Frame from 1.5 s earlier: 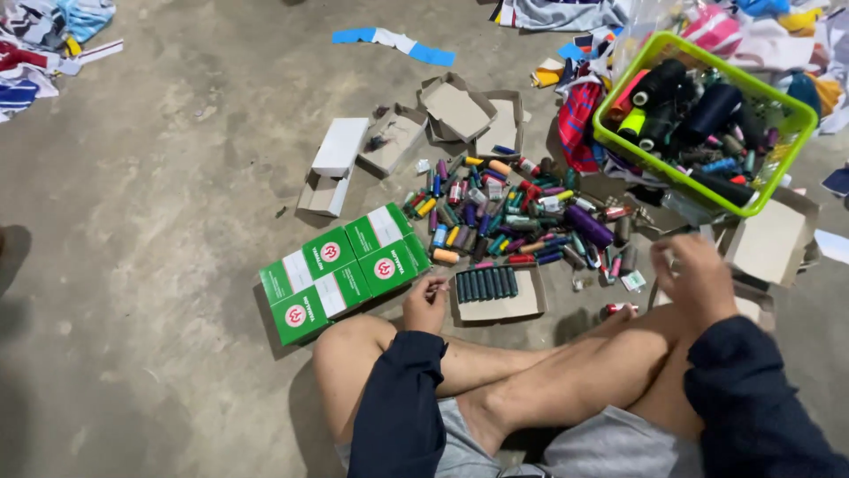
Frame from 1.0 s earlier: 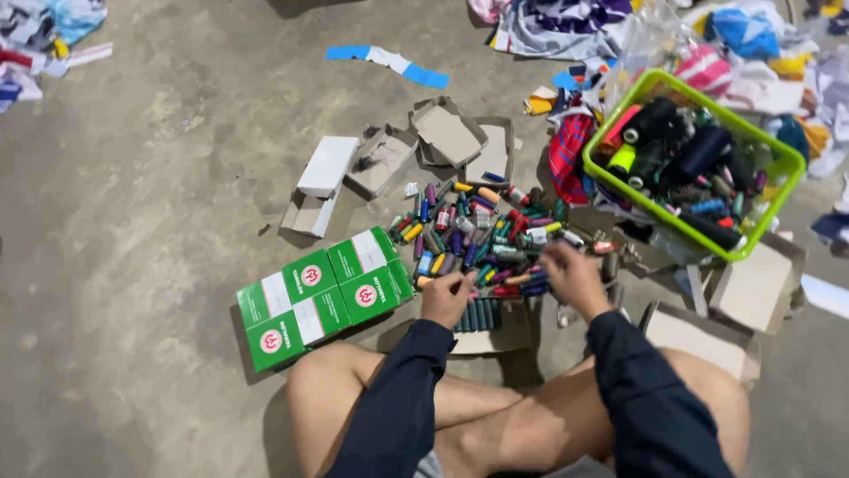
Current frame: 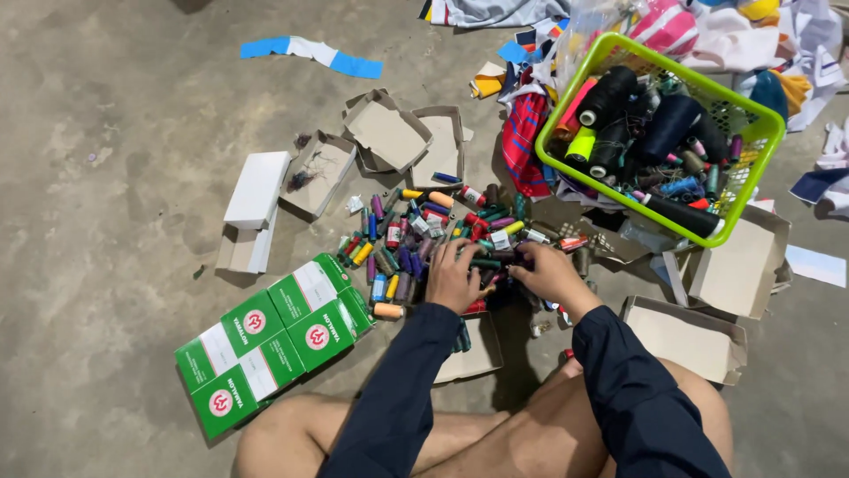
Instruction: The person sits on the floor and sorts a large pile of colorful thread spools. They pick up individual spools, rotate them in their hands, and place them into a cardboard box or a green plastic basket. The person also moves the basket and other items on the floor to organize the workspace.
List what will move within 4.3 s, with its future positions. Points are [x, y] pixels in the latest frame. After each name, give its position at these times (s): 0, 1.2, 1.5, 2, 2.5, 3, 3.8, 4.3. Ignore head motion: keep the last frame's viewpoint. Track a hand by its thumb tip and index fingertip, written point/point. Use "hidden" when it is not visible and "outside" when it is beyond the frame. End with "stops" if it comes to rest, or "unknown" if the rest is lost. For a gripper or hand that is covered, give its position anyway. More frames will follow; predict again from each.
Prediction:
left hand: [474, 269]/[479, 248] [406, 283]/[409, 272] [417, 293]/[425, 283] [410, 294]/[412, 283] [429, 285]/[431, 279] [421, 291]/[416, 298] [430, 285]/[437, 276] [397, 278]/[379, 250]
right hand: [512, 270]/[517, 250] [511, 304]/[523, 311] [500, 303]/[503, 302] [498, 307]/[496, 296] [496, 301]/[495, 287] stops

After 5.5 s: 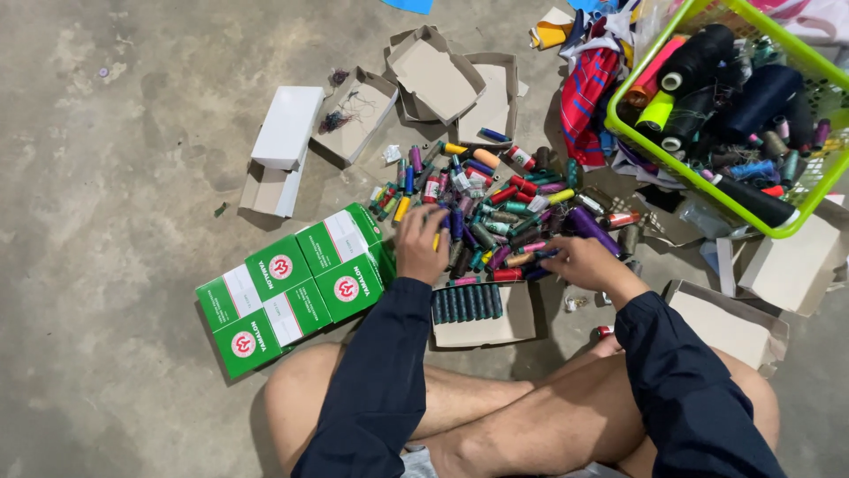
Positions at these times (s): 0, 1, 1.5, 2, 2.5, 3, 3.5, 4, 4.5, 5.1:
large purple thread spool: [592, 230] [592, 227] [559, 230] [494, 227] stops
left hand: [443, 228]/[446, 211] [448, 217]/[443, 210] [457, 227]/[446, 205] [503, 263]/[503, 238] [498, 260]/[503, 239] [498, 261]/[502, 240] [497, 261]/[502, 241] [510, 270]/[504, 271] [576, 288]/[591, 278] [635, 285]/[638, 266]
right hand: [542, 265]/[542, 252] [597, 255]/[618, 229] [557, 238]/[573, 232] [535, 252]/[534, 232] [569, 268]/[587, 255] [578, 259]/[587, 249] [560, 238]/[559, 211] [667, 250]/[667, 231] [692, 267]/[689, 263] [687, 265]/[673, 260]

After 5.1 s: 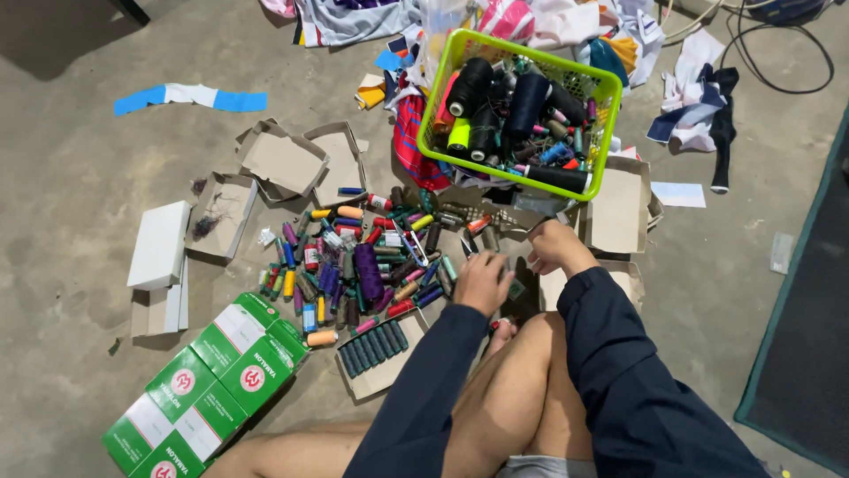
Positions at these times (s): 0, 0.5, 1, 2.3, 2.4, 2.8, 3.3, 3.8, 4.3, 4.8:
olive thread spool: hidden hidden [489, 242] [458, 261] [462, 258] [467, 241] hidden hidden hidden hidden
left hand: [510, 274]/[507, 257] [504, 250]/[488, 242] [483, 259]/[478, 247] [363, 344]/[362, 338] [362, 342]/[363, 337] [363, 337]/[366, 331] [377, 331]/[386, 331] [388, 331]/[395, 334] [350, 328]/[362, 325] [369, 321]/[373, 319]
right hand: [537, 243]/[532, 242] [532, 244]/[526, 243] [535, 247]/[531, 246] [450, 274]/[456, 254] [453, 269]/[459, 252] [465, 256]/[471, 248] [476, 216]/[475, 207] [489, 220]/[485, 201] [458, 247]/[439, 239] [471, 278]/[474, 278]

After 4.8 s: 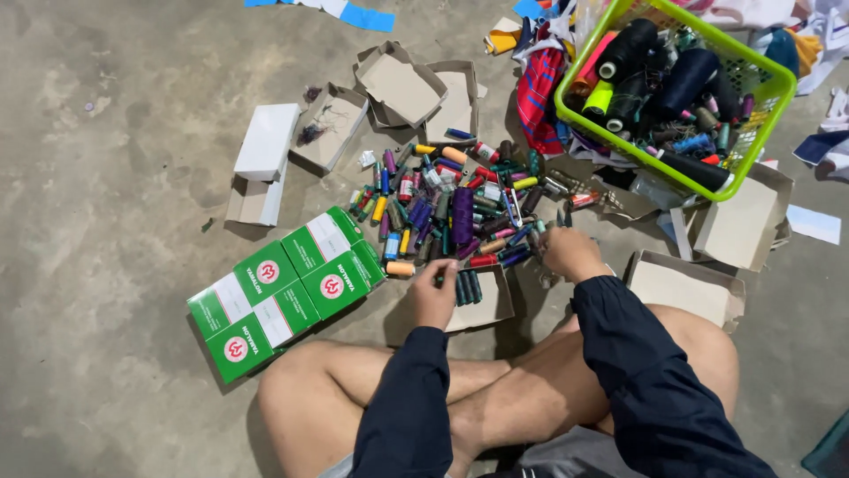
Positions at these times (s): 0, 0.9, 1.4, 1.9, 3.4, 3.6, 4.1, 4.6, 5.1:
dark teal thread spool: hidden [532, 250] [532, 246] [456, 303] [611, 227] [529, 251] [463, 309] [523, 254] [491, 283]
left hand: [453, 263]/[456, 262] [472, 241]/[474, 236] [436, 266]/[437, 259] [441, 316]/[416, 263] [435, 199]/[384, 164] [463, 252]/[477, 208] [460, 312]/[460, 308] [405, 288]/[398, 271] [422, 307]/[417, 281]
right hand: [556, 251]/[557, 252] [533, 248]/[533, 251] [522, 227]/[519, 227] [464, 309]/[462, 309] [619, 241]/[614, 221] [541, 269]/[538, 250] [471, 319]/[471, 307] [518, 262]/[522, 262] [494, 291]/[502, 291]

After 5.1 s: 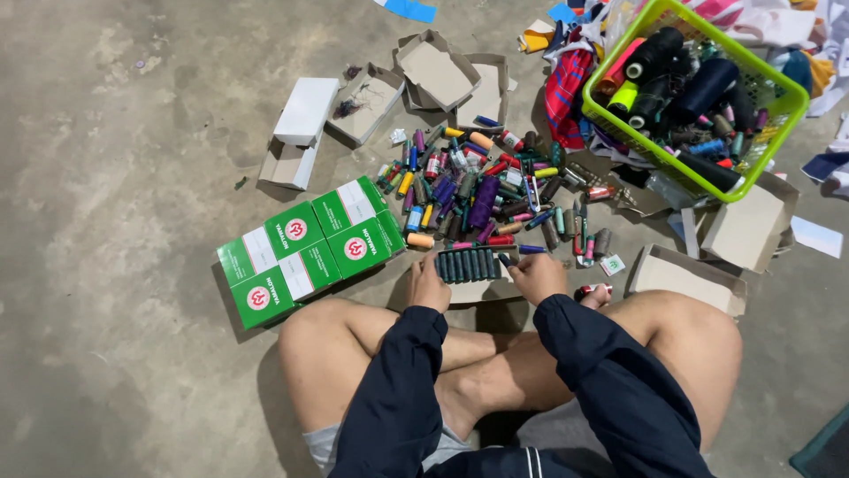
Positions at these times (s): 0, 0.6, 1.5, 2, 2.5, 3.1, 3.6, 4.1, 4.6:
large purple thread spool: [483, 202] [483, 202] [489, 196] [500, 180] [503, 172] [502, 173] [544, 147] [524, 171] [516, 180]
left hand: [440, 279]/[436, 254] [435, 270]/[433, 248] [446, 236]/[448, 227] [445, 219]/[438, 193] [449, 217]/[446, 214] [452, 216]/[448, 208] [449, 211]/[451, 196] [428, 200]/[427, 186] [473, 234]/[473, 219]
right hand: [510, 270]/[517, 272] [515, 237]/[520, 224] [486, 243]/[471, 221] [487, 224]/[500, 185] [490, 218]/[491, 189] [506, 212]/[506, 183] [540, 170]/[559, 154] [530, 194]/[544, 177] [486, 209]/[480, 192]

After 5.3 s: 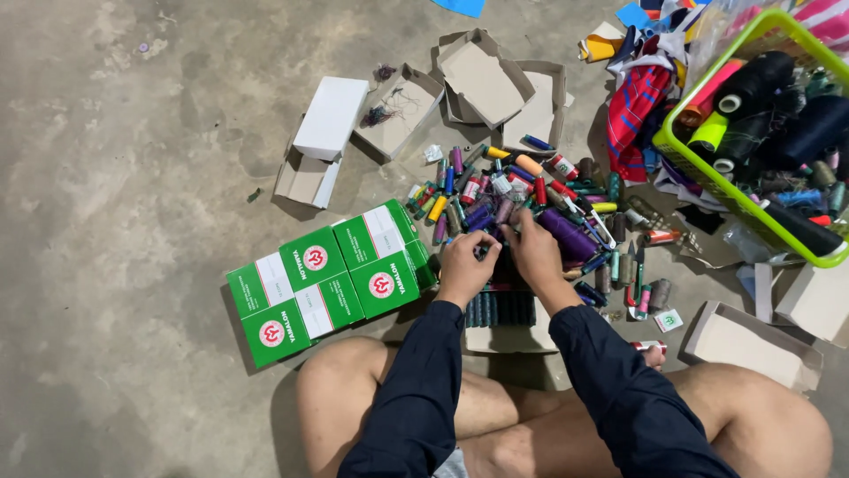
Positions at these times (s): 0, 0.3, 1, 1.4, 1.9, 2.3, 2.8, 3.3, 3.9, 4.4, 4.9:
dark green thread spool: [482, 248] [480, 248] [469, 237] [470, 239] [471, 242] [473, 245] [504, 334] [459, 301] [465, 305] stops
left hand: [495, 247]/[496, 248] [494, 245]/[494, 246] [484, 235]/[483, 230] [465, 168]/[465, 165] [467, 155]/[459, 154] [494, 240]/[483, 234] [522, 332]/[512, 326] [473, 303]/[459, 290] [478, 309]/[460, 292] [476, 311]/[462, 295] [474, 310]/[465, 296]
right hand: [504, 229]/[515, 222] [523, 232]/[536, 222] [543, 250]/[551, 227] [536, 240]/[541, 220] [537, 234]/[537, 216] [550, 232]/[544, 217] [524, 335]/[521, 328] [532, 307]/[540, 304] [534, 315]/[531, 295] [523, 322]/[536, 291] [551, 306]/[560, 290]

